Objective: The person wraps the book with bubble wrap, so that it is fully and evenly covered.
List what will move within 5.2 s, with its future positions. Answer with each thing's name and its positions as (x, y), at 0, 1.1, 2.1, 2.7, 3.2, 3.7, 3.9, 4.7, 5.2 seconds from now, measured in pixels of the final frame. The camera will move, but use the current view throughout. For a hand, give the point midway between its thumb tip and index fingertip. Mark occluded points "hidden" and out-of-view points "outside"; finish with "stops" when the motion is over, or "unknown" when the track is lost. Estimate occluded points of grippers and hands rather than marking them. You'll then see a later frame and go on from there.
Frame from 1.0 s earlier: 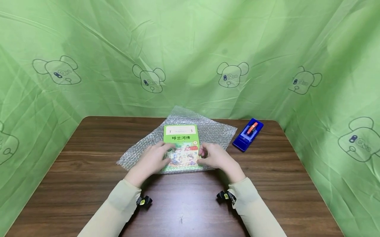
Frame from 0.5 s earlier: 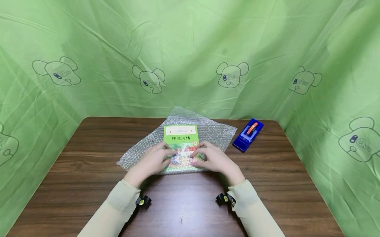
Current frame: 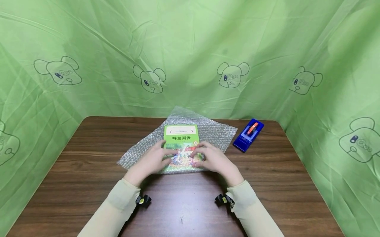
left hand: (174, 157) (170, 148) (170, 119) (177, 119) (176, 131) (177, 136) (176, 138) (180, 145) (179, 146)

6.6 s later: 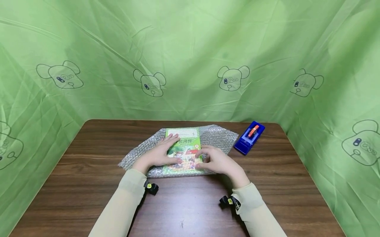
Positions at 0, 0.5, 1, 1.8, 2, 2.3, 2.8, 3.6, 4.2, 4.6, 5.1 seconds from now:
right hand: (195, 163) (216, 150) (225, 149) (224, 150) (224, 145) (227, 140) (222, 144) (221, 141) (214, 138) (208, 138) (200, 141)

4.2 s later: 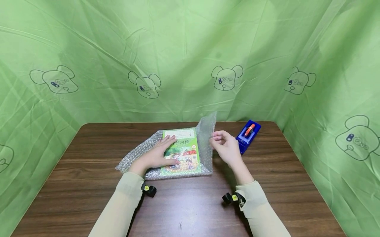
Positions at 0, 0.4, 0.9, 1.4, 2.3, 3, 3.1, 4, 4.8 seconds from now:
right hand: (210, 138) (204, 138) (196, 141) (191, 145) (190, 155) (191, 150) (189, 149) (180, 155) (188, 142)

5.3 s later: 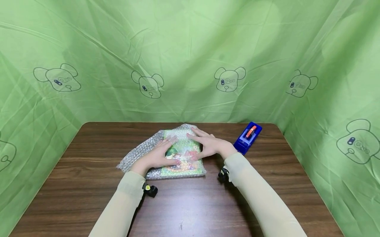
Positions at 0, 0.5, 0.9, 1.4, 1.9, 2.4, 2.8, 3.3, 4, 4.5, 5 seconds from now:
right hand: (188, 146) (185, 151) (184, 154) (184, 156) (184, 158) (184, 158) (187, 156) stops

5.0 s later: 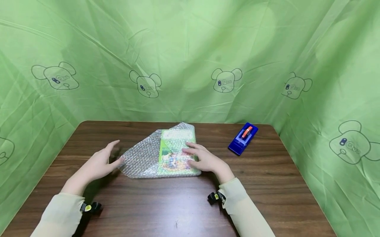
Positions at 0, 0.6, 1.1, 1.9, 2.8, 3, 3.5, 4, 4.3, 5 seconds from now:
clear bubble wrap sheet: (168, 153) (168, 153) (168, 153) (171, 152) (180, 150) stops
left hand: (119, 150) (122, 159) (123, 161) (140, 144) (170, 147) (173, 148) (177, 149) (181, 159) stops

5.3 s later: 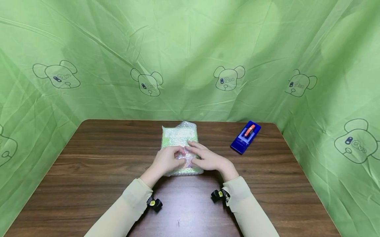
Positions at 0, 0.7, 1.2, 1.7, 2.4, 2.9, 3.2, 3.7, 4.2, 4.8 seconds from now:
left hand: (183, 159) (182, 158) (178, 149) (179, 153) (177, 157) stops

